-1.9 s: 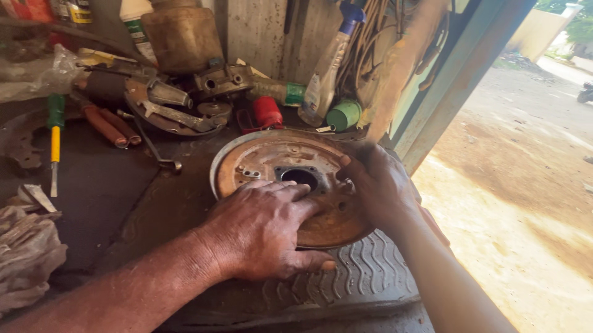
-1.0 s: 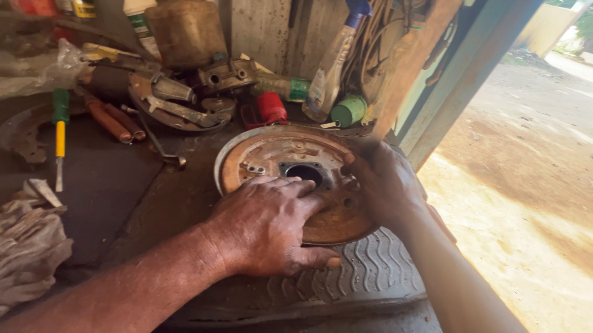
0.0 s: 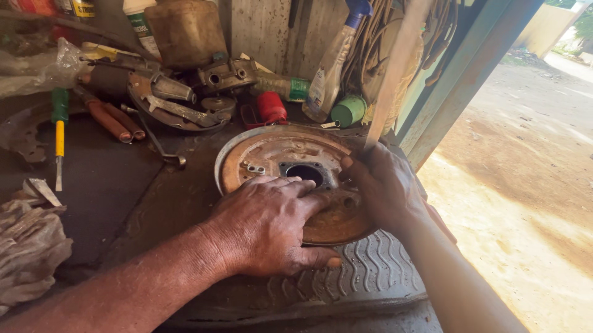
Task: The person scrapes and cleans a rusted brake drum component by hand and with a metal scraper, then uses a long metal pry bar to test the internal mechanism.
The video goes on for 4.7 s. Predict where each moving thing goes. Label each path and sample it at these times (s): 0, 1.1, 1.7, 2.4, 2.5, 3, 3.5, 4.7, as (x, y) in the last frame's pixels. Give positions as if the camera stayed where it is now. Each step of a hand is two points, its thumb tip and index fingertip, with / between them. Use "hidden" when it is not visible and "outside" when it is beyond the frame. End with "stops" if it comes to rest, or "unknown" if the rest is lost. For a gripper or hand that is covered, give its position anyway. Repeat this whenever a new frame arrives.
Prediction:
long flat metal scraper blade: (393, 79) (385, 84) (412, 85) (407, 86) (389, 82) (377, 82) (382, 83) (405, 82)
left hand: (336, 268)/(337, 194) (332, 268)/(333, 197) (332, 269)/(338, 192) (336, 269)/(336, 193) (335, 268)/(331, 197) (334, 268)/(324, 202) (333, 267)/(327, 200) (335, 269)/(329, 197)
right hand: (348, 161)/(353, 154) (346, 173)/(352, 175) (344, 174)/(351, 172) (350, 174)/(355, 172) (356, 168)/(358, 168) (357, 166)/(358, 168) (355, 166)/(358, 170) (349, 164)/(357, 167)

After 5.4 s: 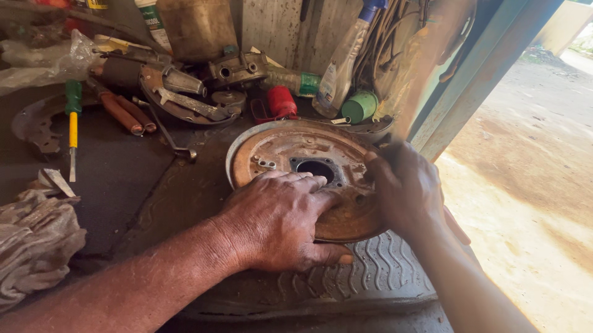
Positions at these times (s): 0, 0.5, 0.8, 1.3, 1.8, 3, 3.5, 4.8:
long flat metal scraper blade: (419, 79) (413, 79) (407, 76) (444, 81) (466, 83) (416, 75) (426, 77) (422, 82)
left hand: (347, 265)/(334, 200) (346, 267)/(340, 197) (347, 266)/(339, 195) (347, 266)/(343, 193) (345, 264)/(341, 192) (345, 267)/(338, 196) (350, 269)/(348, 192) (346, 269)/(348, 195)
right hand: (372, 153)/(381, 157) (369, 155)/(380, 159) (369, 155)/(382, 156) (374, 150)/(385, 154) (371, 154)/(381, 154) (373, 151)/(390, 153) (367, 162)/(382, 172) (357, 158)/(361, 152)

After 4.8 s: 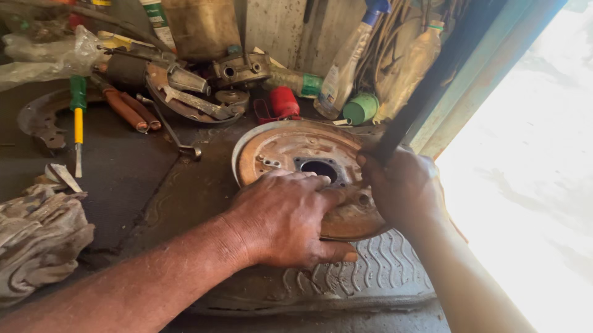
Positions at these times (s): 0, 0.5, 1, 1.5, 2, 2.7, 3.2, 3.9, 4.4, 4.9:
long flat metal scraper blade: (432, 83) (434, 90) (431, 91) (436, 96) (462, 100) (448, 100) (417, 99) (420, 95) (443, 98) (429, 98)
left hand: (353, 266)/(355, 193) (356, 264)/(339, 202) (354, 263)/(354, 195) (353, 262)/(356, 191) (356, 265)/(357, 192) (361, 265)/(356, 194) (356, 264)/(350, 197) (353, 264)/(345, 193) (353, 262)/(344, 196) (355, 265)/(353, 195)
right hand: (364, 158)/(368, 151) (357, 164)/(374, 165) (366, 153)/(365, 156) (359, 154)/(363, 149) (385, 164)/(386, 171) (383, 168)/(384, 168) (363, 172)/(372, 174) (353, 163)/(359, 168) (354, 164)/(355, 166) (354, 157)/(359, 163)

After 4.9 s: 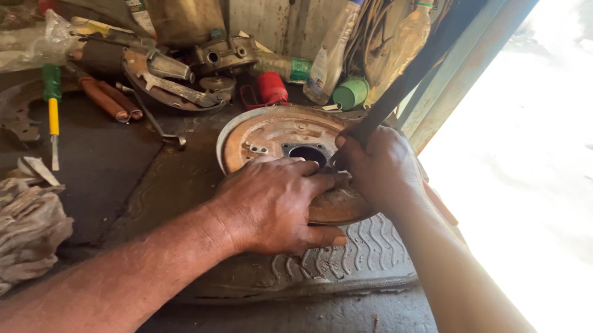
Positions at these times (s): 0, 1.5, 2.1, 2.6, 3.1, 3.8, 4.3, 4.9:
long flat metal scraper blade: (413, 76) (449, 59) (463, 66) (460, 48) (455, 61) (458, 80) (504, 149) (499, 135)
left hand: (342, 247)/(339, 178) (342, 244)/(330, 179) (338, 241)/(312, 183) (333, 240)/(324, 184) (334, 241)/(322, 185) (345, 251)/(346, 175) (267, 107)/(239, 102) (248, 94)/(222, 97)
right hand: (340, 139)/(346, 145) (356, 148)/(353, 153) (364, 143)/(366, 141) (347, 141)/(349, 141) (344, 146)/(348, 144) (365, 136)/(362, 137) (411, 128)/(391, 126) (418, 126)/(404, 127)

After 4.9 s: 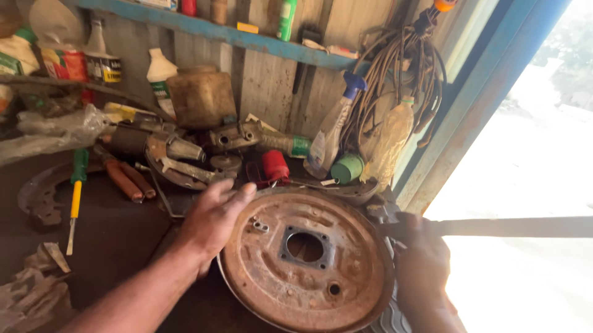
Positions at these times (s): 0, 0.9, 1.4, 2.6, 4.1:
long flat metal scraper blade: (491, 228) (461, 198) (465, 198) (476, 168) (474, 185)
left hand: (253, 186)/(228, 183) (244, 185)/(261, 194) stops
right hand: (413, 215)/(400, 214) (360, 230)/(355, 223) (358, 234)/(356, 227) (378, 237)/(373, 230) (350, 243)/(348, 235)

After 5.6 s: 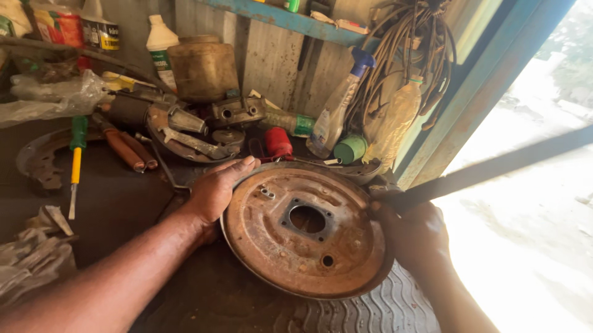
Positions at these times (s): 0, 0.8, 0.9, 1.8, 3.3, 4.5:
long flat metal scraper blade: (486, 172) (476, 198) (479, 179) (479, 164) (468, 159) (478, 191)
right hand: (377, 209)/(376, 203) (370, 205)/(369, 198) (375, 209)/(373, 203) (388, 214)/(384, 211) (374, 227)/(375, 242) (371, 215)/(373, 210)

